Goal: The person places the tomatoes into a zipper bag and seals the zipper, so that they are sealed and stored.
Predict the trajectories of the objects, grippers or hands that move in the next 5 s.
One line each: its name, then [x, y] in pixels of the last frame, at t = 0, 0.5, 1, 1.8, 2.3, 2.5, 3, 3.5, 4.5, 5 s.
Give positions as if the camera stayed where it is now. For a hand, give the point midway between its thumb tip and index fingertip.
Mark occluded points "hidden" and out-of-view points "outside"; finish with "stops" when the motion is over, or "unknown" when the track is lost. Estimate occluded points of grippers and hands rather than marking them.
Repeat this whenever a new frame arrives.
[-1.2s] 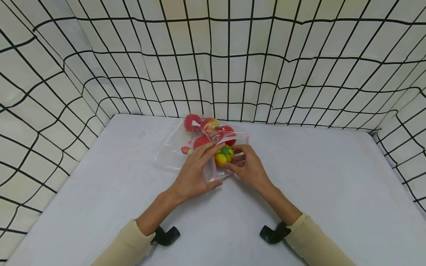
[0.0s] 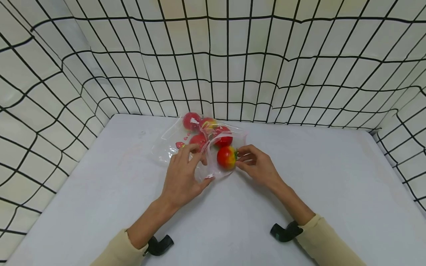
clear zipper bag of tomatoes: [198, 143] [198, 142] [197, 139] [197, 139] [197, 139] [198, 139] [197, 138] [200, 139] [209, 141] [220, 142]
red-yellow tomato with green stem: [227, 157] [222, 156] [216, 155] [213, 154] [213, 154] [213, 154] [213, 154] [213, 154] [217, 153] [222, 155]
left hand: [202, 171] [202, 172] [200, 168] [200, 168] [200, 168] [200, 168] [199, 167] [198, 164] [190, 158] [193, 157]
right hand: [228, 158] [223, 159] [218, 159] [234, 146] [242, 141] [243, 139] [241, 140] [242, 140] [255, 143] [266, 148]

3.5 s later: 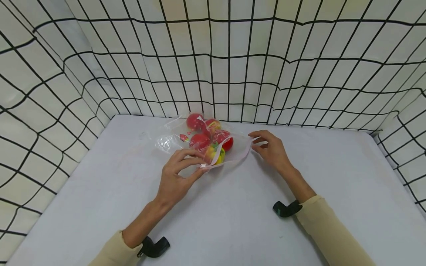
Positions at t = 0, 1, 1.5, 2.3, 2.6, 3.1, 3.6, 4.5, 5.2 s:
clear zipper bag of tomatoes: [201, 140] [210, 142] [221, 143] [231, 143] stops
red-yellow tomato with green stem: [214, 155] [219, 154] [223, 156] [233, 158] [234, 159] [235, 162] [234, 163] hidden hidden
left hand: [199, 166] [191, 159] [194, 158] [200, 158] [202, 159] [205, 161] stops
right hand: [243, 141] [256, 145] [267, 149] [276, 152] [263, 156] [239, 161] [222, 163] [211, 165] [212, 166]

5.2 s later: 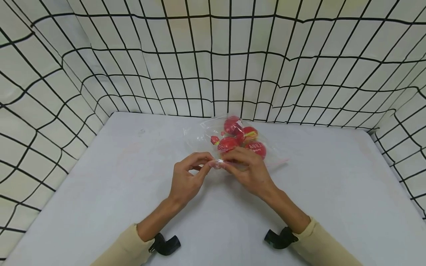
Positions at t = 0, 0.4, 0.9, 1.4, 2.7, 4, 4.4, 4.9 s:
left hand: [207, 161] [206, 161] [204, 160] [206, 163] [213, 167] [209, 166] stops
right hand: [213, 164] [217, 165] [220, 165] [224, 167] [224, 168] [232, 169] [233, 168] [237, 168]

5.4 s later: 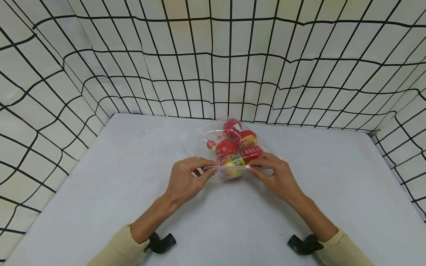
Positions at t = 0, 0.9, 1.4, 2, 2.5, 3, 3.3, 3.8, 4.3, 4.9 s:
right hand: [240, 169] [245, 170] [248, 170] [251, 169] [254, 167] [258, 166] [258, 165] [260, 165] [262, 164] [264, 163]

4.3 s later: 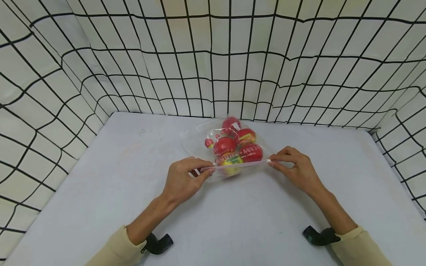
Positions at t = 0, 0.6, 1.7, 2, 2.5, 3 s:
right hand: [261, 162] [264, 161] [268, 158] [270, 156] [271, 156] [269, 151]

